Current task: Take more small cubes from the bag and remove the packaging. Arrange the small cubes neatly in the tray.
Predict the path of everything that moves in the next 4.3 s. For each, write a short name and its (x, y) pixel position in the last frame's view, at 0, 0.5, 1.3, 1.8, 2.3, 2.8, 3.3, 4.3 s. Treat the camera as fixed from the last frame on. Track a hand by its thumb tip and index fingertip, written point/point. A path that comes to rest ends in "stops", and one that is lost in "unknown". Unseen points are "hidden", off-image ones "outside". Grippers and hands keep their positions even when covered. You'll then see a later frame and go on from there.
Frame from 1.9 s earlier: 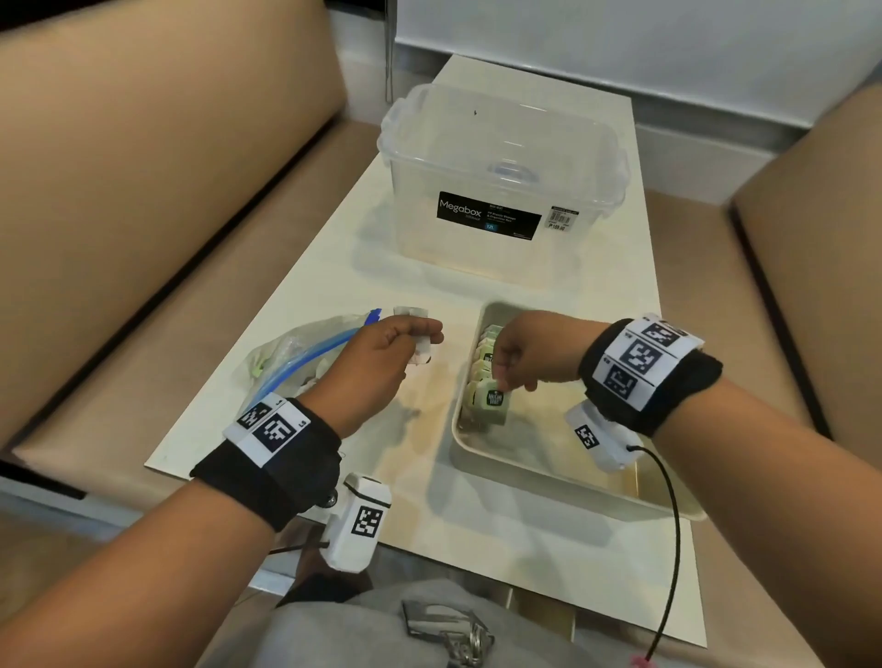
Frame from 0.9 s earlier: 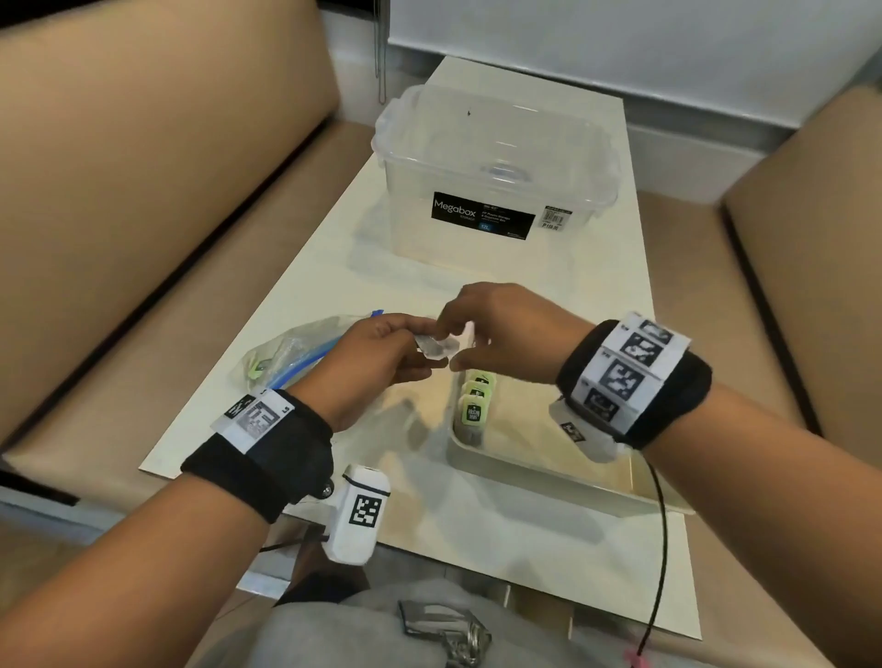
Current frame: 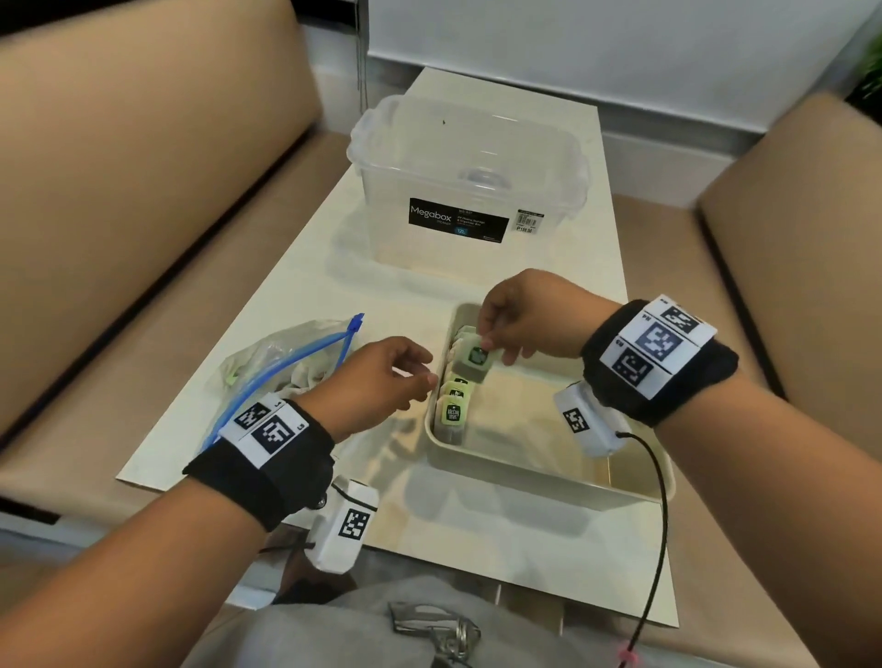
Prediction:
clear zip bag with blue seal: (283, 369) (283, 369) (283, 369) (272, 373) (291, 351) (272, 361) (258, 358) (276, 338)
small packet with green label: (471, 357) (453, 422) stops
small packet with green label: hidden hidden hidden hidden hidden hidden (251, 371) (454, 317)
left hand: (436, 374)/(432, 360) (438, 382)/(437, 373) (373, 321)/(382, 315) (227, 392)/(252, 323) (241, 366)/(272, 292) (232, 382)/(257, 307) (209, 346)/(235, 300) (459, 291)/(472, 279)
right hand: (483, 341)/(483, 338) (459, 403)/(456, 407) (419, 343)/(425, 340) (297, 378)/(287, 391) unknown

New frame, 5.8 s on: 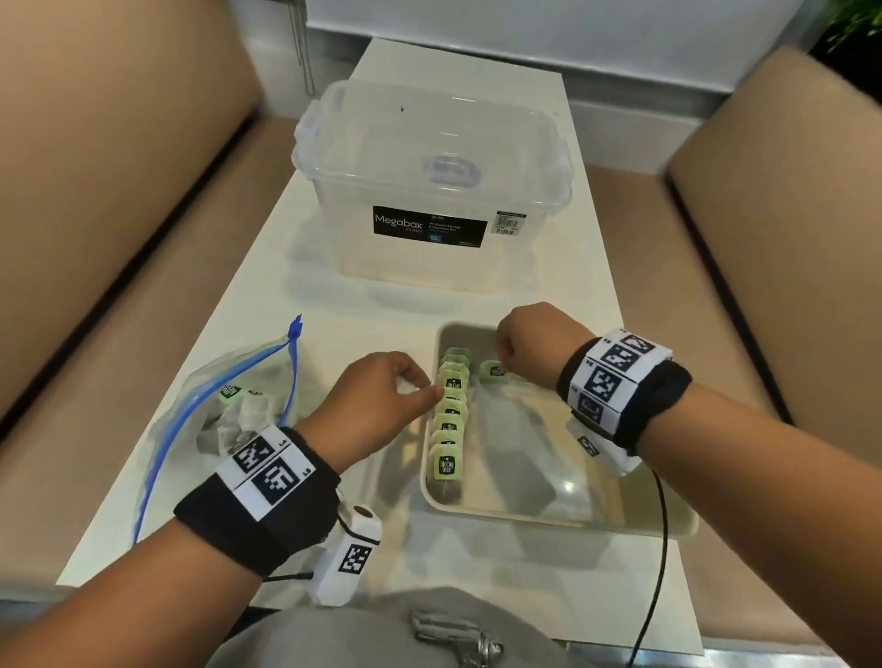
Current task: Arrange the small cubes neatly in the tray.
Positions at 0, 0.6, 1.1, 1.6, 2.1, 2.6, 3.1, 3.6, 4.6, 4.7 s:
small packet with green label: hidden hidden hidden hidden (468, 326) (502, 360) (486, 375) (481, 372) (488, 379) (488, 379)
small packet with green label: hidden hidden hidden (412, 347) (462, 351) (437, 353) (435, 347) (434, 346) (457, 344) (482, 347)
left hand: (442, 383)/(428, 388) (444, 385)/(426, 397) (444, 386)/(425, 398) (419, 340)/(428, 294) (480, 344)/(474, 291) (436, 335)/(433, 326) (427, 324)/(439, 322) (410, 350)/(438, 324) (404, 336)/(423, 326) (407, 345)/(426, 343)
right hand: (511, 350)/(509, 357) (501, 351)/(504, 352) (508, 347)/(511, 354) (471, 329)/(477, 333) (477, 306)/(472, 294) (529, 346)/(509, 342) (500, 360)/(499, 369) (495, 355)/(495, 361) (484, 322)/(480, 320) (510, 327)/(506, 325)

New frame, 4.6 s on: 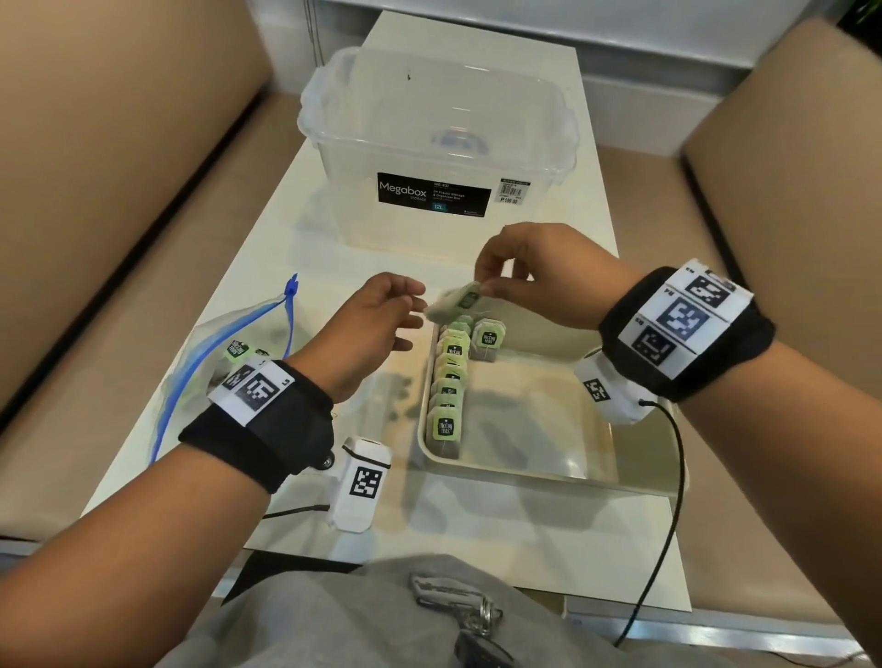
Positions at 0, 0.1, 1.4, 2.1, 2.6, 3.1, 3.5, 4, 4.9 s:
clear zip bag with blue seal: (225, 358) (225, 358) (225, 358) (222, 382) (238, 386) (234, 386) (211, 376) (237, 377) (237, 377)
small packet with green label: (455, 303) (481, 308) (485, 343) stops
small packet with green label: hidden hidden hidden hidden hidden hidden (201, 391) (256, 310) (462, 315)
left hand: (405, 299)/(423, 290) (408, 308)/(426, 307) (420, 297)/(416, 279) (173, 409)/(184, 325) (190, 413)/(216, 322) (190, 415)/(217, 327) (181, 367)/(202, 304) (175, 241)/(236, 246) (457, 300)/(467, 287)
right hand: (483, 283)/(479, 281) (508, 290)/(505, 288) (464, 305)/(480, 307) (267, 380)/(268, 396) (247, 396)/(232, 387) (250, 391)/(251, 387) (238, 366)/(227, 367) (278, 276)/(276, 263) (469, 309)/(472, 287)

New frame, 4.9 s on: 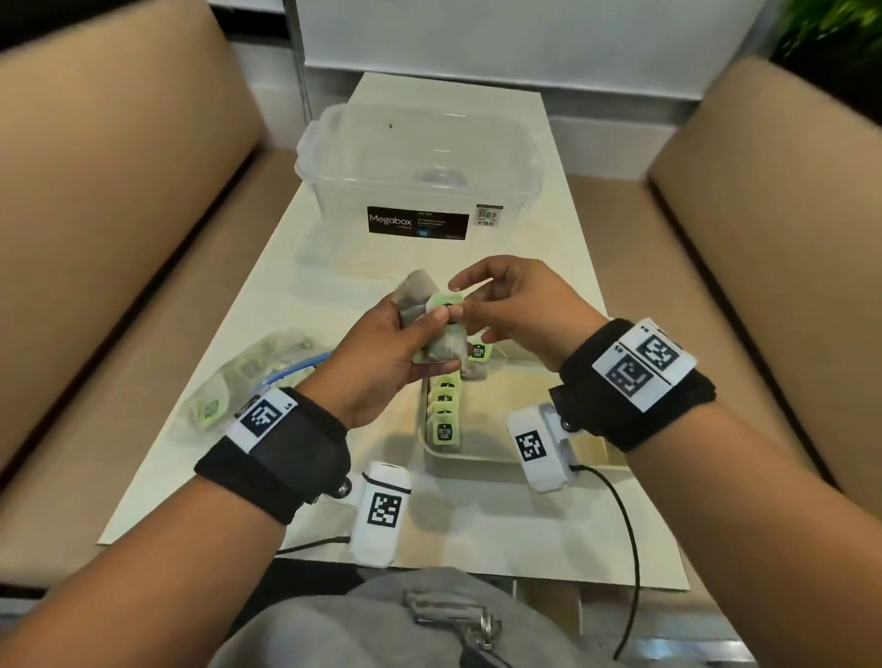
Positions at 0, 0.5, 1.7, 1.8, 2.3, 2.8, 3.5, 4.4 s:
small packet with green label: (445, 314) (458, 298) (473, 359) stops
small packet with green label: (413, 291) (399, 284) (380, 302) (377, 301) (409, 308) (428, 289) (455, 359) (456, 345)
small packet with green label: (441, 344) (417, 330) (405, 343) (402, 342) (424, 341) (426, 335) (402, 343) (399, 338)
left hand: (441, 305)/(450, 295) (420, 287)/(437, 296) (408, 319)/(413, 315) (400, 320)/(406, 313) (422, 319)/(438, 319) (420, 313)/(432, 313) (396, 320)/(410, 314) (389, 325)/(395, 312)
right hand: (452, 311)/(454, 293) (472, 297)/(484, 286) (487, 333)/(490, 342) (488, 332)/(489, 341) (392, 284)/(405, 286) (436, 272)/(428, 263) (486, 338)/(478, 337) (462, 340)/(464, 341)

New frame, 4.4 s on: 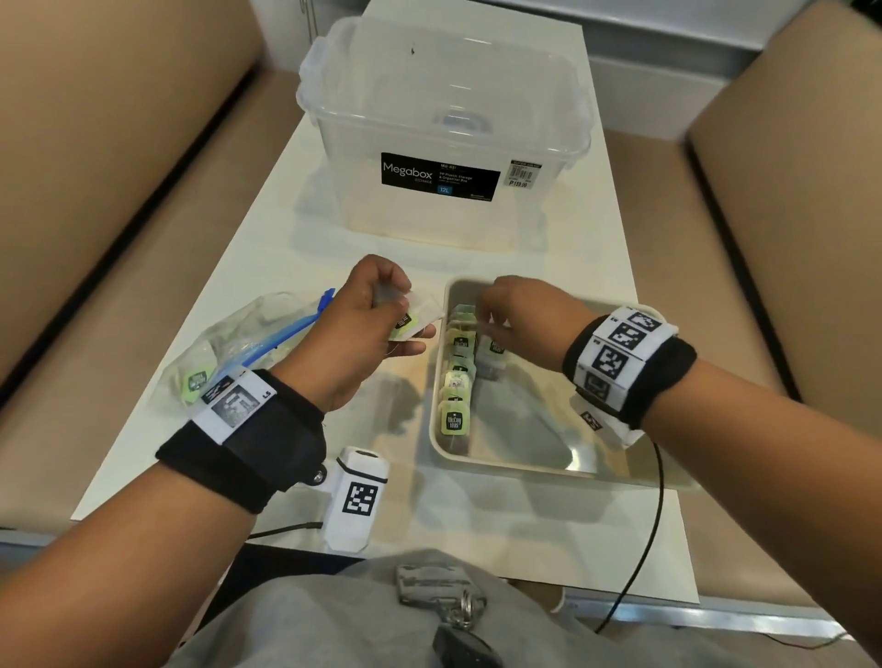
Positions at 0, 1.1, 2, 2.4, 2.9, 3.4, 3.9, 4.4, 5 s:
small packet with green label: (475, 328) (500, 363) (490, 360) (493, 369) (493, 369) (493, 369) hidden hidden hidden
small packet with green label: (413, 318) (417, 323) (422, 337) (454, 337) (472, 311) (502, 340) (493, 374) stops
small packet with green label: hidden hidden (398, 316) (425, 306) (421, 311) (419, 317) (397, 319) (427, 329) (460, 318)
left hand: (402, 302)/(410, 288) (436, 309)/(441, 310) (402, 325)/(434, 308) (449, 313)/(460, 298) (463, 309)/(456, 315) (453, 309)/(453, 317) (411, 316)/(437, 319) (431, 320)/(433, 277) (435, 292)/(460, 305)
right hand: (482, 321)/(484, 321) (520, 351)/(518, 352) (503, 317)/(515, 331) (467, 328)/(469, 320) (488, 332)/(492, 321) (516, 324)/(515, 326) (508, 354)/(513, 358) (486, 315)/(490, 322) (464, 305)/(473, 298)

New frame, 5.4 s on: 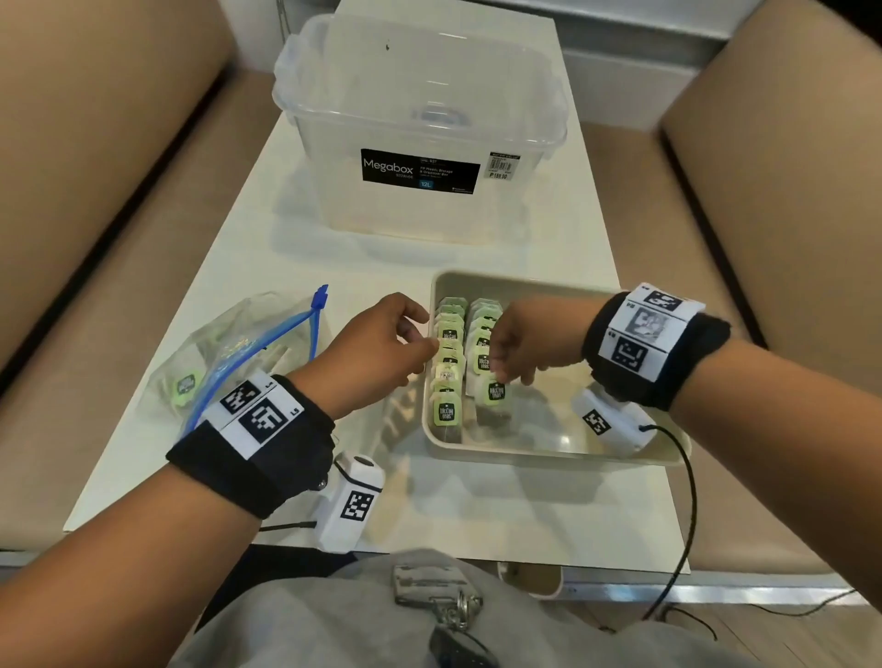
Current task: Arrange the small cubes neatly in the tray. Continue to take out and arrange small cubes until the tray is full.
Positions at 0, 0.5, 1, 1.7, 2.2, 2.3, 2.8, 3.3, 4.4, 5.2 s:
clear zip bag with blue seal: (237, 353) (237, 353) (237, 353) (232, 380) (242, 338) (246, 339) (255, 329) (238, 325) (244, 336) (244, 336)
small packet with green label: (493, 395) (480, 383) (484, 390) stops
small packet with green label: hidden hidden hidden hidden hidden hidden hidden hidden (431, 266) (482, 261)
bunch of small green-labelled packets: hidden hidden hidden hidden hidden hidden hidden (246, 323) (418, 306) (437, 309)
left hand: (437, 334)/(429, 319) (435, 338)/(431, 321) (379, 269)/(373, 259) (190, 396)/(192, 323) (181, 350)/(202, 284) (191, 350)/(212, 283) (205, 335)/(219, 269) (150, 255)/(221, 241) (411, 239)/(426, 254) (421, 265)/(440, 250)
right hand: (499, 373)/(496, 376) (496, 364)/(495, 372) (420, 323)/(429, 317) (271, 363)/(268, 373) (260, 375)/(270, 353) (262, 360)/(274, 332) (297, 309)/(279, 313) (254, 318)/(276, 303) (462, 275)/(447, 238) (510, 239)/(510, 238)

